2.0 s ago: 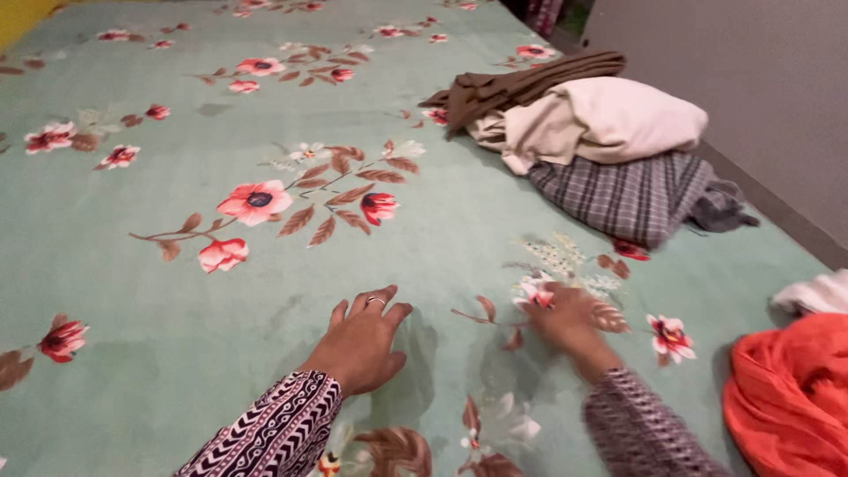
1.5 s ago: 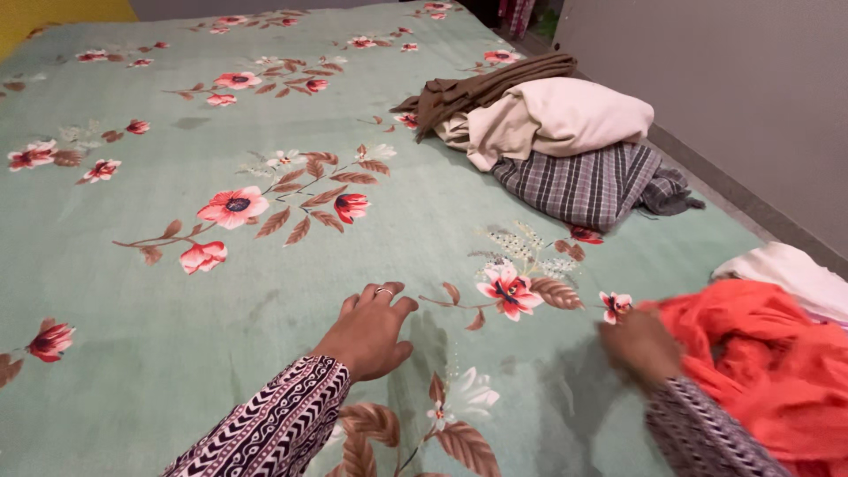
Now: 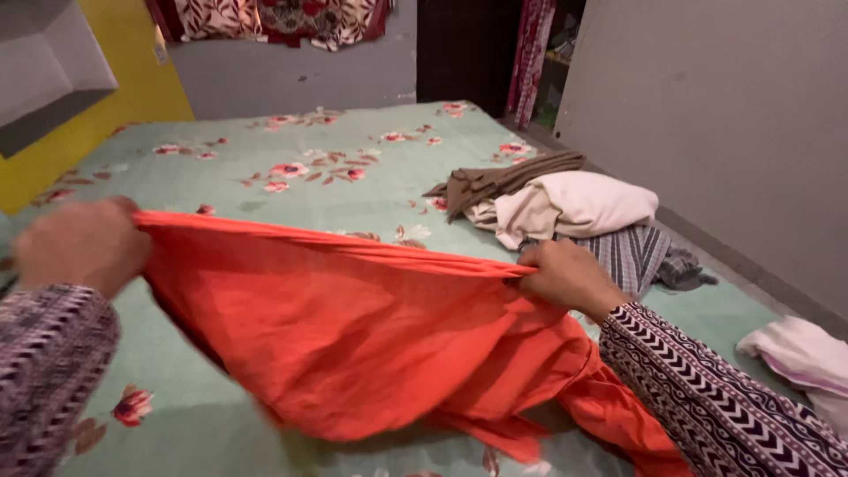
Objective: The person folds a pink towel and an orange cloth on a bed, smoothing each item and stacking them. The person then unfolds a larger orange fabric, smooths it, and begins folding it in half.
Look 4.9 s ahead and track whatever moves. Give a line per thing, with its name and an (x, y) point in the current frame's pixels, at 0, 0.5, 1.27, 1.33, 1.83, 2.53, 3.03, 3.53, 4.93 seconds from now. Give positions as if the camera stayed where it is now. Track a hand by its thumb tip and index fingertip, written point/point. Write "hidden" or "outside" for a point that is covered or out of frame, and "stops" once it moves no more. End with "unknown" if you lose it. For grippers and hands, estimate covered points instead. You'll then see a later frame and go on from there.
large orange fringed fabric: (398, 338) (336, 353) (444, 374) (443, 376) (417, 354) (398, 371) (397, 388) (352, 296) (330, 289)
left hand: (120, 234)/(123, 225) (60, 184)/(71, 191) (427, 341)/(421, 300) (417, 338)/(411, 308) (208, 220)/(225, 202) (273, 338)/(271, 289) (330, 347)/(341, 328) (151, 221)/(155, 203) (244, 265)/(208, 204)
right hand: (519, 283)/(519, 274) (534, 258)/(537, 272) (418, 298)/(409, 268) (422, 305)/(411, 276) (503, 329)/(525, 333) (438, 292)/(462, 278) (472, 324)/(482, 312) (569, 185)/(564, 180) (456, 242)/(490, 198)

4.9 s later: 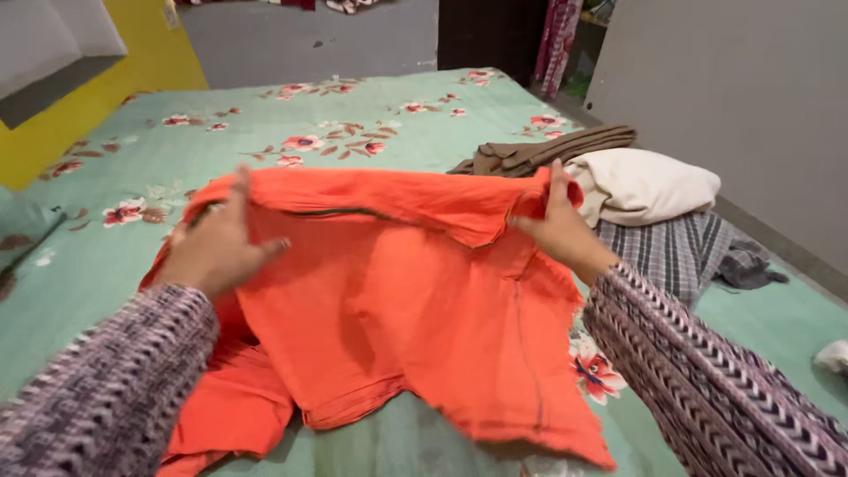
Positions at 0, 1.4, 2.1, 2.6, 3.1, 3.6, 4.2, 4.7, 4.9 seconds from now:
large orange fringed fabric: (378, 291) (384, 372) (398, 401) (408, 415) (415, 427) (412, 424) stops
left hand: (274, 254)/(231, 182) outside outside outside outside outside outside outside outside
right hand: (517, 229)/(559, 177) (685, 409)/(665, 393) outside outside outside outside outside outside outside

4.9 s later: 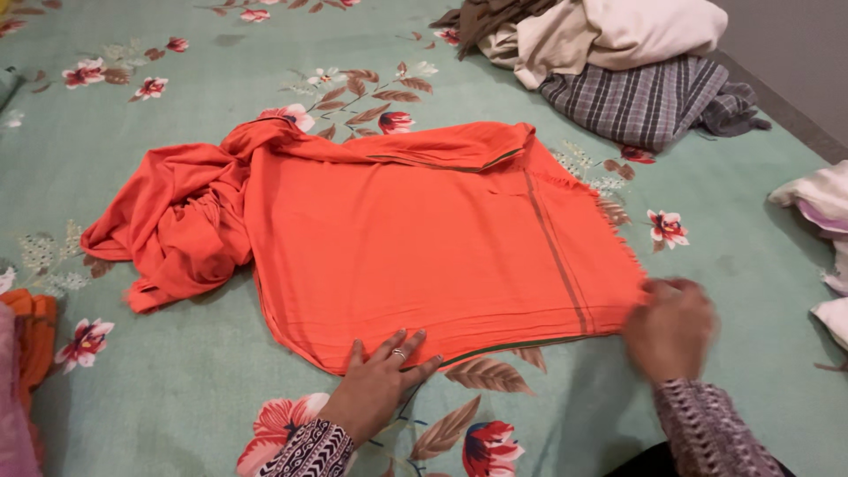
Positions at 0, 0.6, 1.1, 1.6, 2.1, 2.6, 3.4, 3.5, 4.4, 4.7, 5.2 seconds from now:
left hand: (398, 385)/(436, 358) (403, 390)/(433, 358) (397, 393)/(423, 357) (395, 383)/(404, 366) (401, 398)/(402, 357) (358, 381)/(358, 373) (250, 369)/(258, 354) (222, 382)/(227, 367) (399, 398)/(388, 360) (396, 403)/(389, 377) (400, 373)/(394, 350)
right hand: (636, 307)/(638, 288) (538, 319)/(562, 280) (596, 343)/(593, 326) (601, 346)/(599, 345) (629, 346)/(624, 338) (640, 344)/(637, 349) (632, 351)/(628, 351) (632, 350)/(629, 351) (536, 349)/(535, 330) (524, 356)/(525, 349) (466, 353)/(469, 334)

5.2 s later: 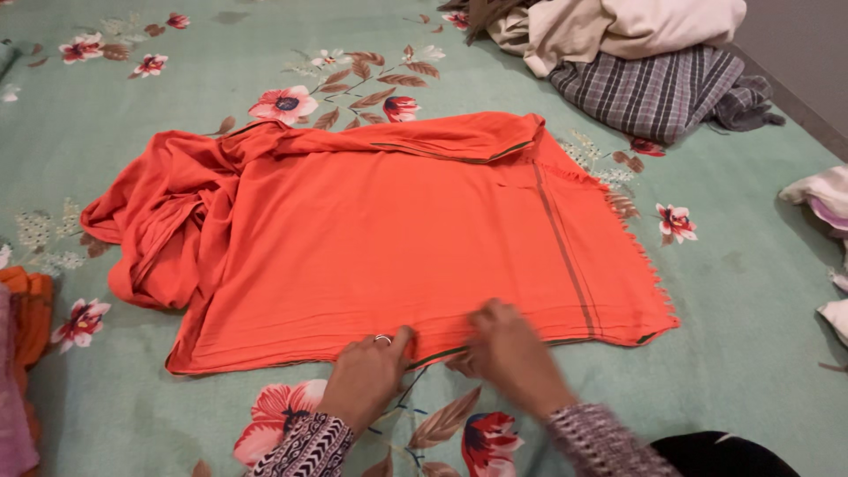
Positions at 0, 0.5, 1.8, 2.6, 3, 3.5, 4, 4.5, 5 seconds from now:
large orange fringed fabric: (382, 241) (389, 248) (381, 245) (384, 249) (384, 246) (386, 246) (382, 245) (400, 259) (395, 250)
left hand: (404, 363)/(398, 340) (413, 378)/(392, 310) (409, 376)/(388, 307) (407, 376)/(389, 307) (427, 376)/(452, 343) (475, 381)/(501, 352) (435, 367)/(438, 339) (379, 409)/(385, 391) (393, 327)/(386, 286)
right hand: (472, 347)/(475, 327) (542, 311)/(548, 288) (653, 332)/(657, 314) (649, 370)/(648, 373) (653, 370)/(650, 375) (577, 325)/(576, 317) (547, 329)/(553, 333) (620, 310)/(627, 322) (401, 326)/(399, 287)

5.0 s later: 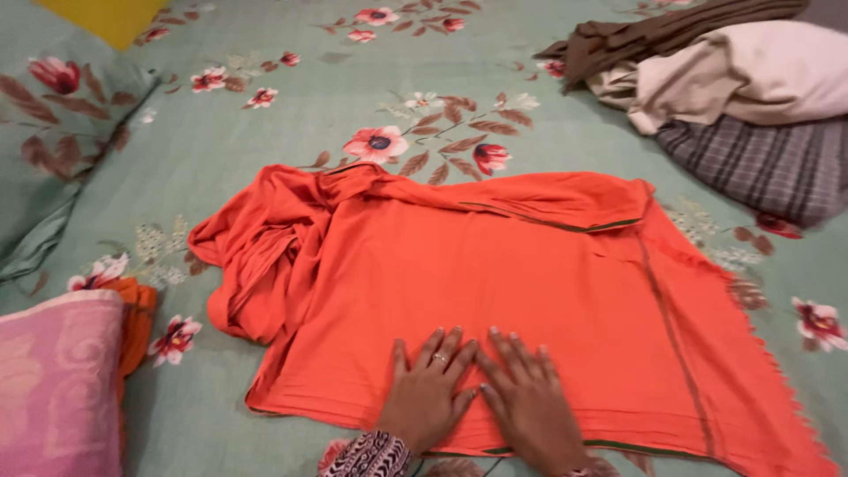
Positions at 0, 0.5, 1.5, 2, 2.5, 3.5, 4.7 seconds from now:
large orange fringed fabric: (484, 302) (491, 304) (486, 306) (487, 307) (483, 314) (491, 330) (488, 279)
left hand: (476, 387)/(470, 339) (394, 385)/(364, 328) (447, 376)/(431, 323) (365, 379)/(333, 333) (446, 464)/(438, 382) (369, 474)/(376, 460) (427, 240)/(424, 229)
right hand: (484, 387)/(485, 343) (690, 370)/(712, 328) (535, 337)/(542, 297) (710, 371)/(736, 337) (575, 472)/(552, 402) outside/(706, 468) (686, 204)/(683, 194)

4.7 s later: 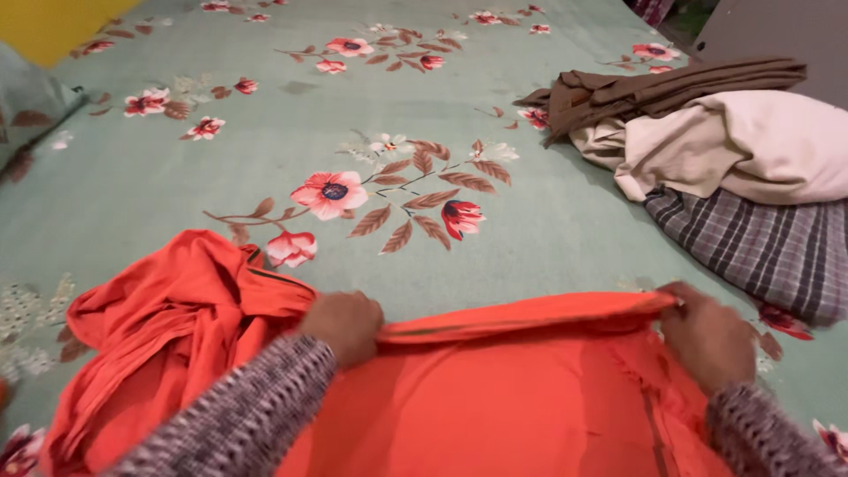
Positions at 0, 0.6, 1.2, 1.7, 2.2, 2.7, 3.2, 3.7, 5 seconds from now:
large orange fringed fabric: (437, 391) (442, 336) (419, 324) (421, 334) (420, 356) (407, 386) (419, 381) (409, 385) (474, 423)
left hand: (365, 341)/(364, 324) (331, 217)/(314, 225) (458, 345)/(454, 293) (349, 331)/(323, 280) (345, 404)/(334, 344) (303, 426)/(294, 387) (289, 408)/(296, 393) (259, 426)/(283, 408) (416, 364)/(421, 330)
right hand: (666, 308)/(662, 292) (654, 227)/(654, 222) (482, 356)/(479, 310) (661, 318)/(674, 289) (617, 393)/(622, 343) (602, 458)/(601, 413) (612, 427)/(609, 415) (636, 472)/(619, 452) (668, 359)/(665, 335)

